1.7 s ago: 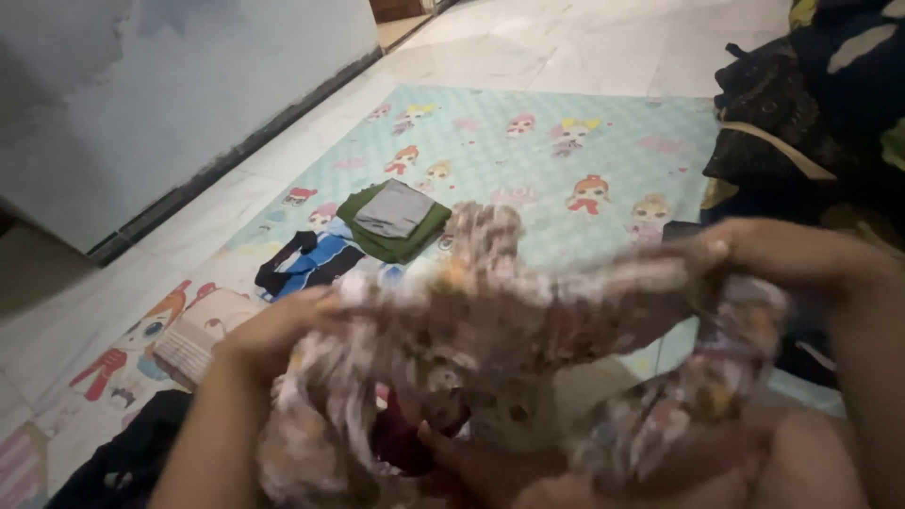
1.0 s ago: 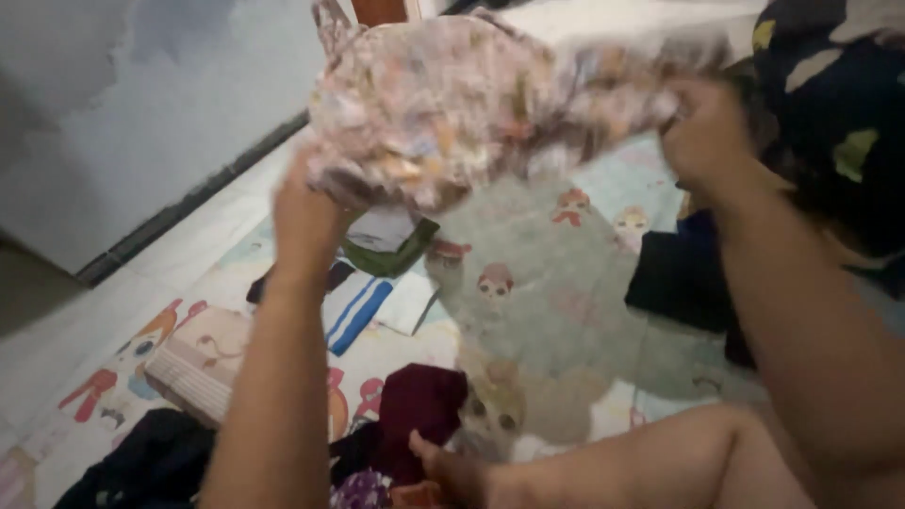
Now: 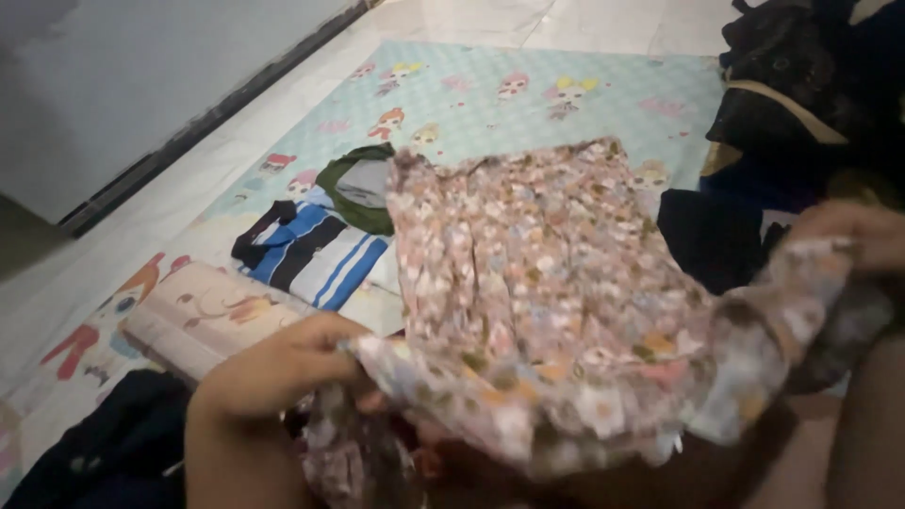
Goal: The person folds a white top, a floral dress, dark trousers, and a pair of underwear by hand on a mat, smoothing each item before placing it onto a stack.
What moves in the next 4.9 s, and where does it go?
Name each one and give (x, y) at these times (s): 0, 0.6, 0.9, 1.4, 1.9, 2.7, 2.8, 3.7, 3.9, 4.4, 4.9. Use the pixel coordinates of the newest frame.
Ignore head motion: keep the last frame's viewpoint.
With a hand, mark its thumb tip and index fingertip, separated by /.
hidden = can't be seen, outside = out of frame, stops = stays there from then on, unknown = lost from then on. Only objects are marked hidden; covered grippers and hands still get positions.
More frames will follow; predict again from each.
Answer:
pink floral dress: (537, 297) (521, 215) (525, 217) (540, 250) (588, 237) (543, 70) (530, 125) (453, 91) (468, 62) (505, 271) (522, 261)
left hand: (362, 380)/(378, 395) (461, 318)/(432, 281) (440, 287)/(432, 279) (447, 326)/(445, 314) (520, 318)/(513, 240) (330, 10)/outside (341, 92)/(337, 65) (267, 56)/(275, 23) (266, 110)/(276, 101) (414, 373)/(419, 365) (408, 301)/(408, 297)
right hand: (768, 253)/(742, 270) (594, 291)/(583, 259) (628, 245)/(630, 237) (624, 295)/(625, 239) (579, 280)/(578, 259) outside (779, 29)/(739, 47) outside outside (662, 310)/(649, 314) (657, 230)/(666, 250)

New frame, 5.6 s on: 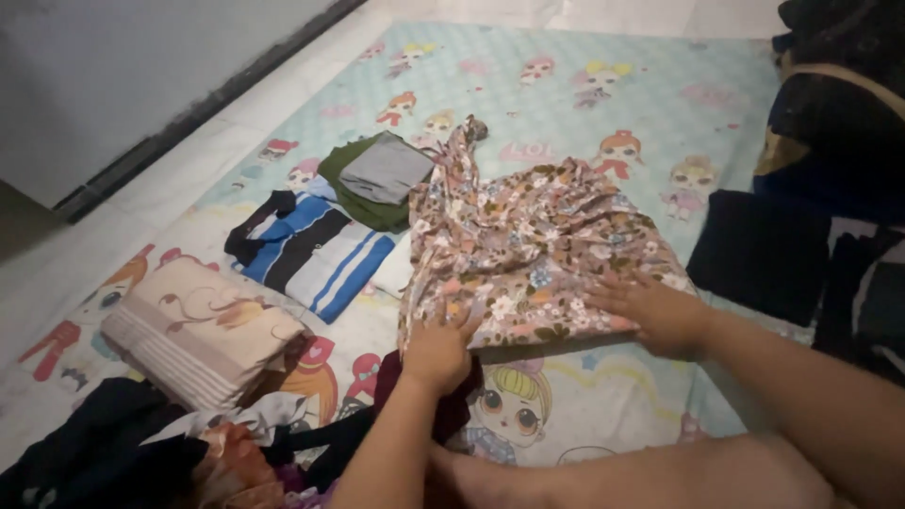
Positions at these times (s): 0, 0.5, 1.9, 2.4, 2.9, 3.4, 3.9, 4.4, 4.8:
pink floral dress: (537, 254) (553, 289) (560, 284) (555, 272) (540, 319) (539, 329) (532, 335) (554, 334) (521, 346)
left hand: (464, 347)/(477, 313) (469, 330)/(458, 332) (434, 241)/(411, 250) (421, 215)/(420, 212) (402, 354)/(421, 335) (428, 330)/(428, 310) (513, 348)/(483, 303) (430, 307)/(393, 287) (410, 268)/(468, 295)
right hand: (628, 331)/(583, 294) (662, 285)/(633, 270) (658, 204)/(655, 206) (613, 166)/(607, 165) (674, 285)/(672, 285) (630, 291)/(614, 267) (546, 318)/(551, 285) (660, 274)/(657, 275) (546, 294)/(531, 280)

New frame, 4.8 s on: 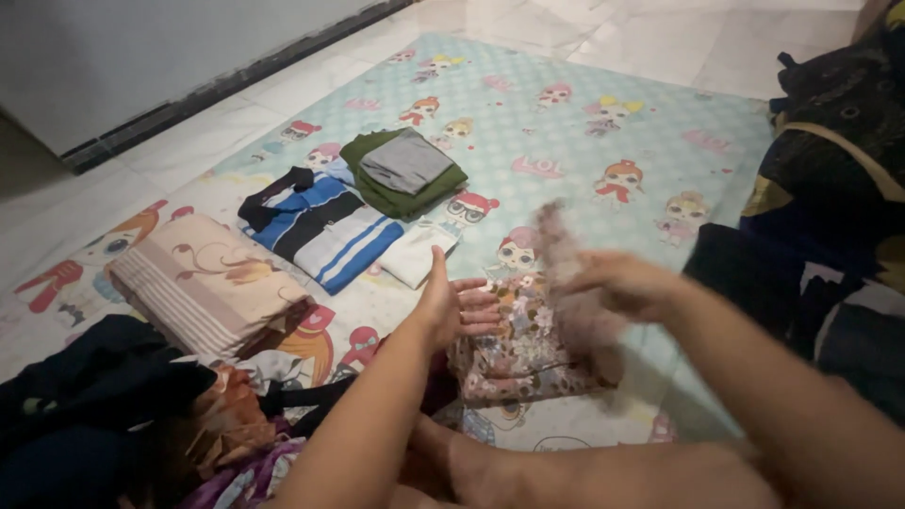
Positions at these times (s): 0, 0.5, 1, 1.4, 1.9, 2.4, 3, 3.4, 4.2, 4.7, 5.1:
pink floral dress: (537, 325) (511, 273) (508, 277) (451, 213) (288, 78) (444, 120) stops
dark navy trousers: (99, 424) (99, 424) (99, 424) (99, 424) (99, 424) (99, 424) (99, 424) (99, 424) (298, 329) (561, 301) (555, 296)
maroon garment: (438, 385) (438, 385) (438, 385) (438, 385) (438, 385) (438, 385) (429, 401) (379, 398) (390, 378) (394, 370) (394, 370)
left hand: (437, 249)/(484, 284) (542, 304)/(528, 271) (477, 293)/(470, 274) (407, 241)/(392, 227) (441, 247)/(428, 226) (441, 234)/(428, 206) (404, 360)/(395, 349) (356, 278)/(316, 284) (522, 289)/(490, 193) (388, 265)/(399, 280) (516, 338)/(511, 303)
right hand: (565, 281)/(551, 270) (541, 303)/(531, 272) (555, 303)/(554, 307) (556, 225)/(538, 222) (438, 119)/(434, 105) (483, 175)/(480, 185) (513, 310)/(501, 309) (470, 339)/(466, 320) (474, 225)/(443, 216) (738, 198)/(728, 213) (585, 305)/(567, 279)

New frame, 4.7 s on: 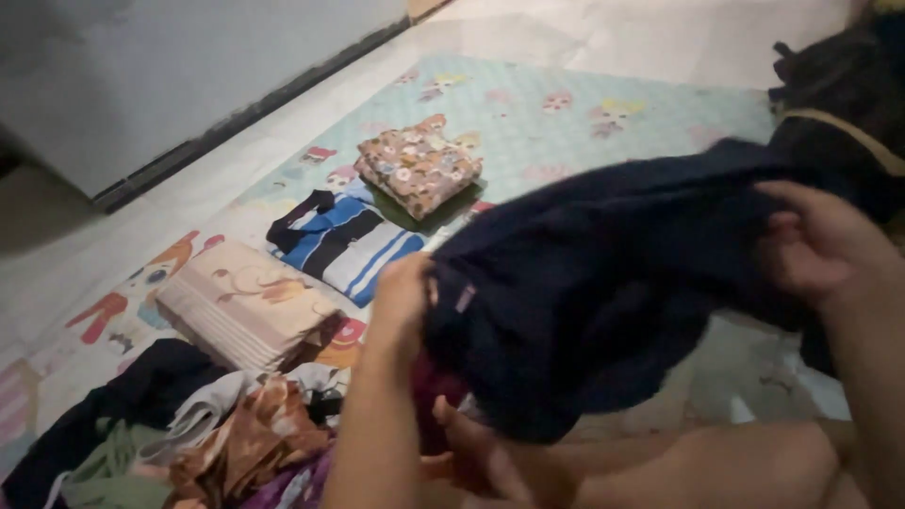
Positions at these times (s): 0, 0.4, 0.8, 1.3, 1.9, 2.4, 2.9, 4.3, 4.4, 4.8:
dark navy trousers: (594, 290) (579, 291) (568, 304) (600, 290) (528, 285) (605, 323) (642, 198) (564, 305) (564, 297) (567, 290)
left hand: (426, 263)/(436, 277) (547, 329)/(541, 296) (561, 310)/(539, 313) (534, 251)/(498, 266) (470, 196)/(415, 201) (563, 263)/(586, 170) (571, 78)/(594, 40) (620, 370)/(623, 331) (619, 373)/(625, 332) (617, 364)/(623, 328)
right hand: (761, 186)/(753, 200) (614, 296)/(595, 271) (601, 303)/(606, 298) (775, 181)/(769, 214) (654, 278)/(668, 256) (650, 286)/(616, 196) (748, 111)/(749, 74) (628, 213)/(634, 219) (630, 204)/(637, 209) (610, 195)/(613, 180)

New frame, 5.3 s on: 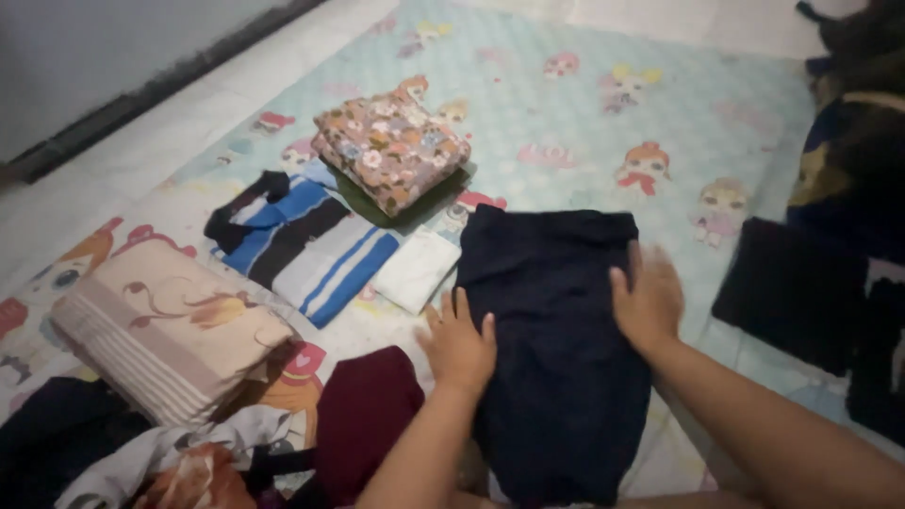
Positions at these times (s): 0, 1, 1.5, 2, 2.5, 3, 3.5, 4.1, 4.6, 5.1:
dark navy trousers: (554, 346) (549, 396) (566, 377) (541, 374) (551, 370) (293, 190) (292, 233) (257, 308) stops
maroon garment: (365, 417) (365, 417) (365, 417) (365, 417) (365, 417) (365, 417) (365, 417) (365, 461) (391, 470) outside
white top: (191, 441) (191, 441) (191, 441) (191, 441) (191, 441) (191, 441) (191, 441) (191, 441) (191, 441) (128, 483)
left hand: (488, 316)/(458, 285) (444, 411)/(434, 409) (540, 374)/(533, 330) (511, 358)/(473, 318) (408, 289)/(410, 284) (382, 325)/(398, 329) (365, 314)/(375, 313) (388, 376)/(360, 364) (432, 340)/(429, 344) (239, 394)/(204, 384)
right hand: (612, 269)/(636, 240) (636, 374)/(652, 365) (541, 370)/(538, 323) (563, 336)/(639, 294) (585, 313)/(571, 318) (356, 184)/(339, 176) (346, 242)/(338, 246) (450, 308)/(443, 304) (491, 480)/(486, 392) (526, 379)/(527, 342)

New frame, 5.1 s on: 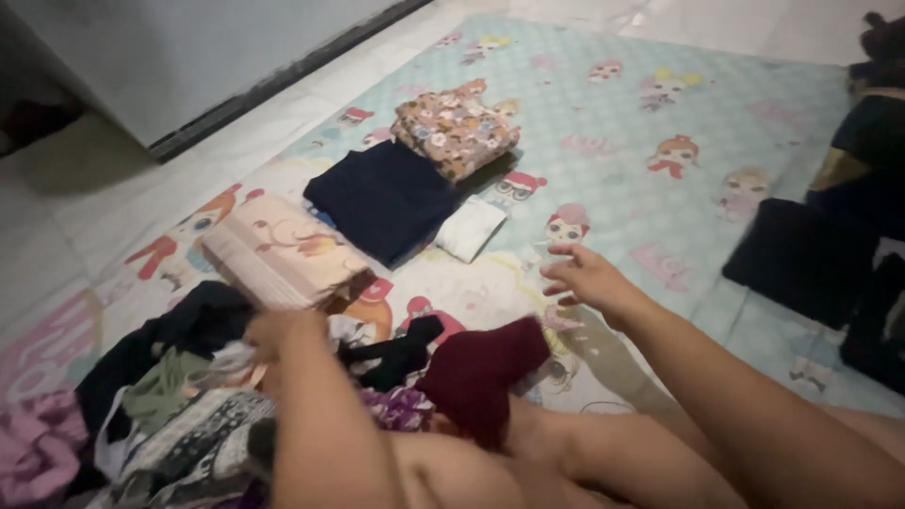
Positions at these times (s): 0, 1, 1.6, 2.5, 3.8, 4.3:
white top: (240, 361) (529, 239) (574, 258) (566, 253) (534, 224) (529, 208)
left hand: (330, 289)/(304, 282) (545, 236)/(509, 195) (552, 215)/(546, 228) (589, 194)/(573, 170) (440, 163)/(434, 164) (462, 220)/(459, 225)
right hand: (546, 271)/(549, 254) (587, 199)/(566, 205) (621, 159)/(623, 177) (598, 176)/(580, 195) (663, 148)/(651, 153) (635, 225)/(641, 230)

